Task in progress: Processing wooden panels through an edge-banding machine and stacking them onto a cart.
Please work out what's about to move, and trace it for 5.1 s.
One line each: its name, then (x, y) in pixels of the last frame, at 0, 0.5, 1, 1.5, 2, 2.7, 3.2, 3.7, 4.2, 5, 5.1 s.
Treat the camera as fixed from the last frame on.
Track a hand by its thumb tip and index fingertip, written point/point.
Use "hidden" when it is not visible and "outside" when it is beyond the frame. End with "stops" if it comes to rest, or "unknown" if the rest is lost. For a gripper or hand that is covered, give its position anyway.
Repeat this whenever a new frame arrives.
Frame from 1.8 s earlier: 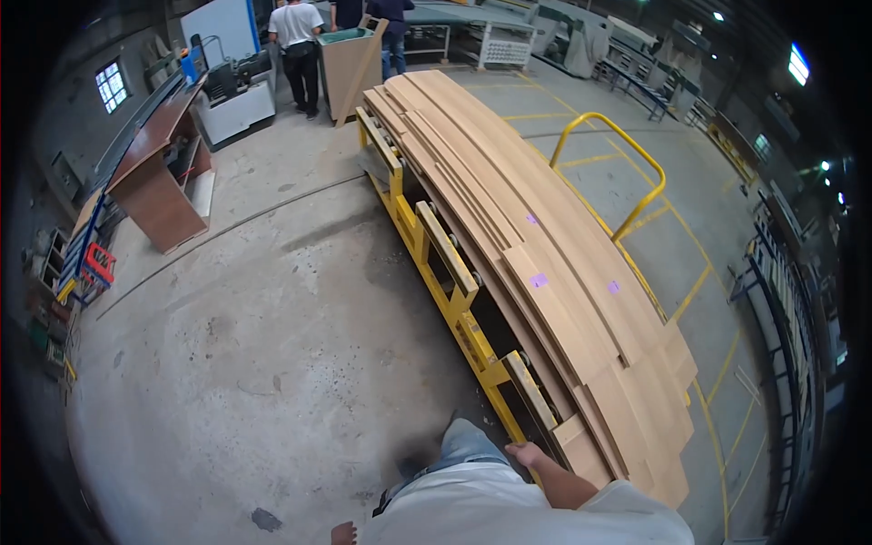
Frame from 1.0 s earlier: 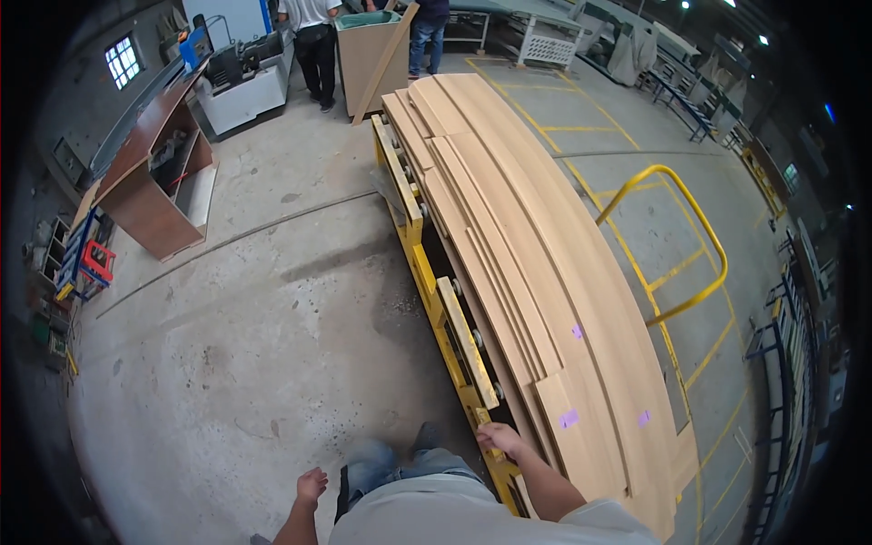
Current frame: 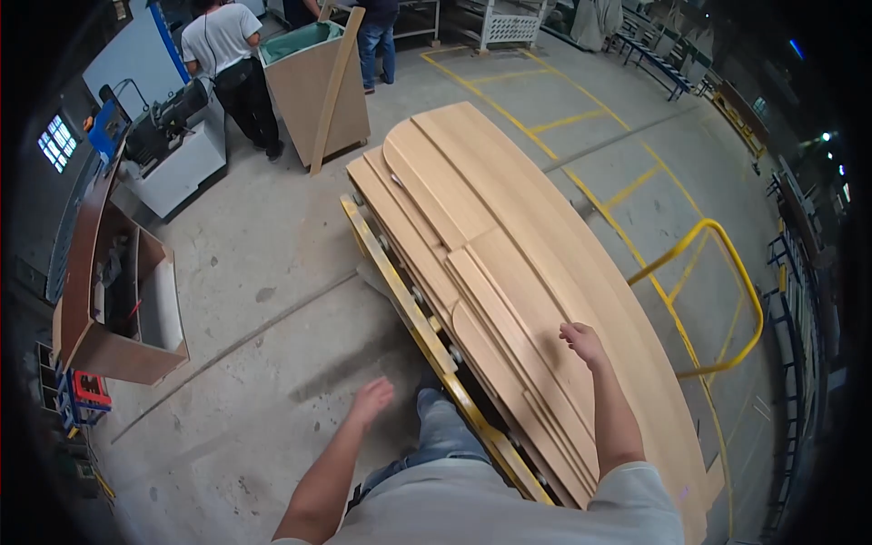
wide long light-wood panel: (589, 283) (540, 277) (539, 287) (547, 298) (549, 298) (537, 294) (563, 303) stops
left hand: (381, 386)/(383, 379) (453, 301)/(450, 308) (467, 297)/(465, 299) (469, 299)/(455, 296) (469, 303)/(455, 299) (466, 293)/(450, 272) (490, 310)/(497, 282) (471, 306)/(485, 277) (471, 304)/(484, 274) (320, 388)/(312, 388) (305, 406)/(297, 406)
right hand: (563, 326)/(561, 333) (584, 230)/(590, 239) (581, 232)/(582, 246) (573, 236)/(577, 253) (571, 233)/(578, 250) (568, 237)/(581, 245) (566, 235)/(582, 228) (563, 349)/(592, 341) (562, 346)/(591, 338) (537, 309)/(557, 291) (536, 309)/(556, 290)

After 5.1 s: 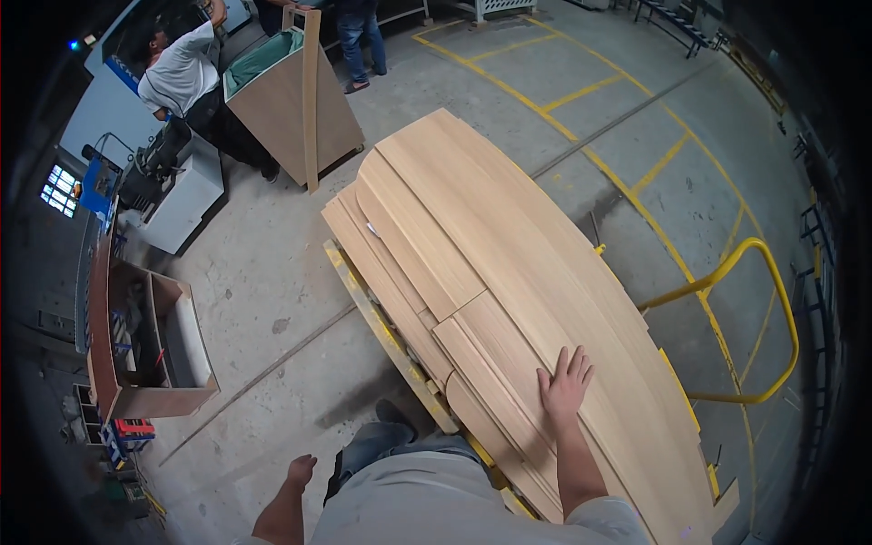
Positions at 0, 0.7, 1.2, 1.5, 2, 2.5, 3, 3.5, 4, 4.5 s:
left hand: (318, 458)/(313, 455) (332, 457)/(329, 450) (316, 496)/(317, 490) (302, 502)/(304, 493) (310, 487)/(313, 475) (332, 524)/(328, 515) outside outside outside outside
right hand: (539, 372)/(562, 349) (547, 376)/(562, 350) (544, 425)/(566, 408) (542, 473)/(565, 464) (552, 475)/(577, 465) (575, 425)/(592, 403) (577, 427)/(592, 401) (579, 434)/(595, 408) (469, 469)/(476, 442) (438, 490)/(449, 486)

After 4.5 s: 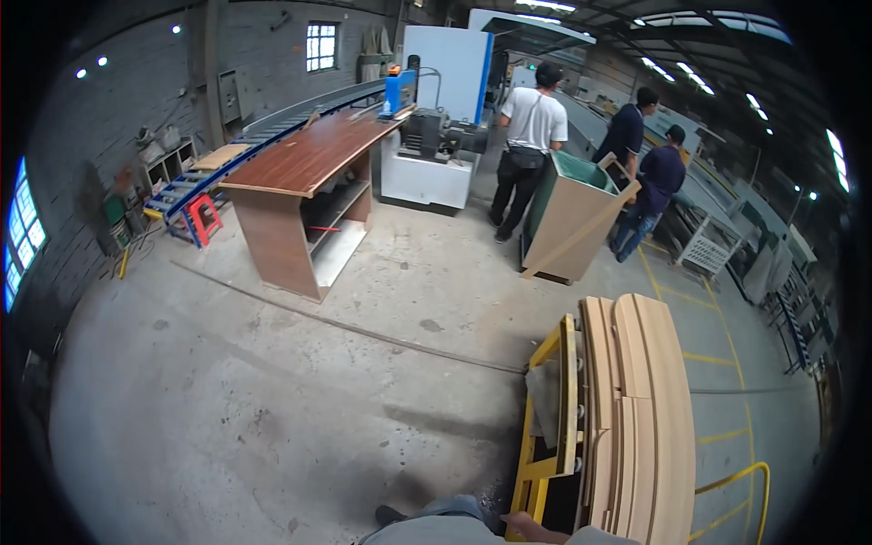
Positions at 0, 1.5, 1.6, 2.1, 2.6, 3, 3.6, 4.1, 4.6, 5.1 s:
left hand: outside (172, 404)/(175, 404) (156, 370)/(159, 375) (165, 291)/(166, 296) (161, 290)/(166, 294) (173, 216)/(175, 215) (226, 157)/(228, 157) (252, 134)/(251, 133) stops
right hand: (500, 518)/(504, 523) (248, 337)/(254, 339) (249, 333)/(255, 335) (227, 288)/(233, 292) (207, 206)/(210, 210) (231, 240)/(232, 245) (250, 192)/(252, 195) (251, 181)/(251, 185) (237, 182)/(237, 187) (244, 180)/(244, 185)

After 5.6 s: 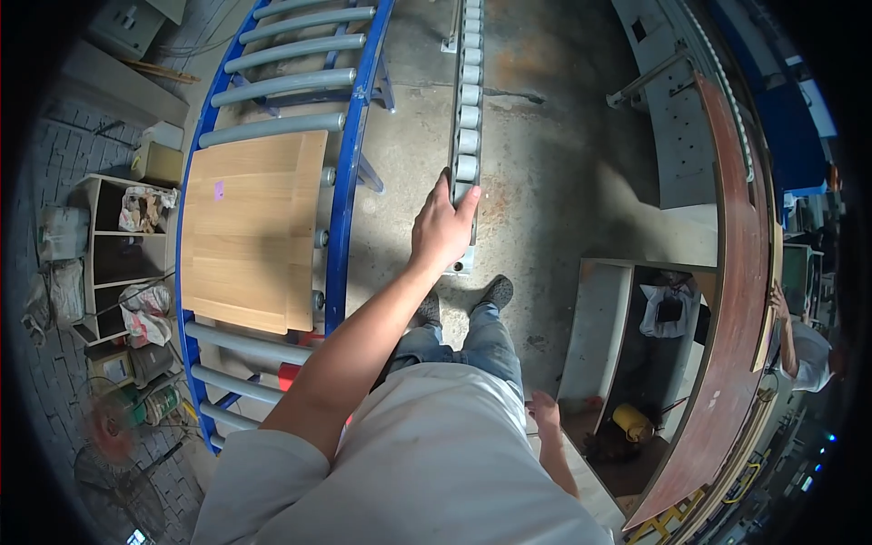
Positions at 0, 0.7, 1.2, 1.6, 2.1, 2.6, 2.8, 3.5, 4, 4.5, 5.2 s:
left hand: (470, 191)/(444, 172) (467, 188)/(447, 149) (466, 189)/(462, 154) (471, 193)/(468, 166) (469, 192)/(472, 171) (473, 197)/(476, 178) (473, 195)/(477, 174) (466, 195)/(472, 176) (528, 245)/(546, 220) (626, 422)/(640, 412) (698, 406)/(710, 396)
right hand: (532, 393)/(530, 391) (529, 388)/(526, 386) (515, 392)/(512, 391) (523, 382)/(519, 381) (520, 387)/(516, 386) (518, 391)/(515, 390) (520, 391)/(513, 390) (518, 415)/(515, 412) (520, 443)/(516, 440) (586, 473)/(584, 468) (675, 447)/(680, 450)

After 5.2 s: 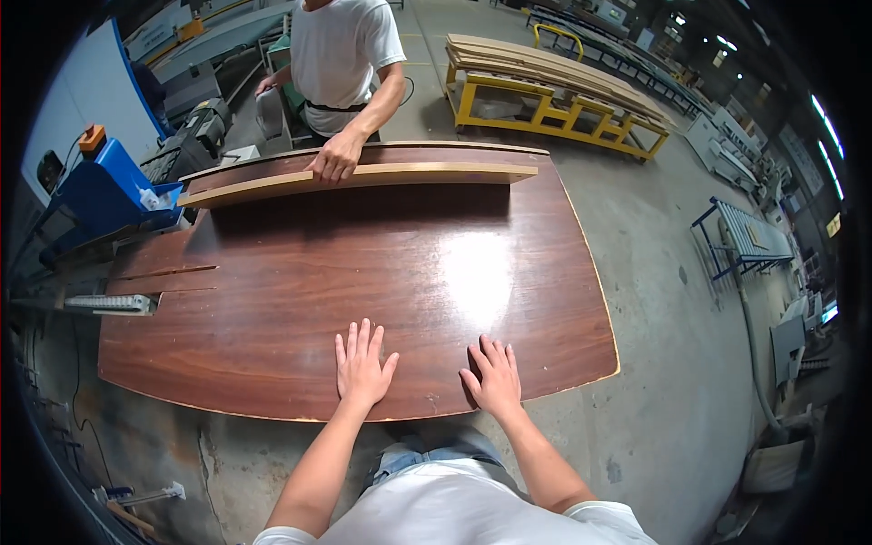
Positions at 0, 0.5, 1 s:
right hand: (466, 372)/(476, 348) (524, 230)/(527, 226) (531, 172)/(533, 171)

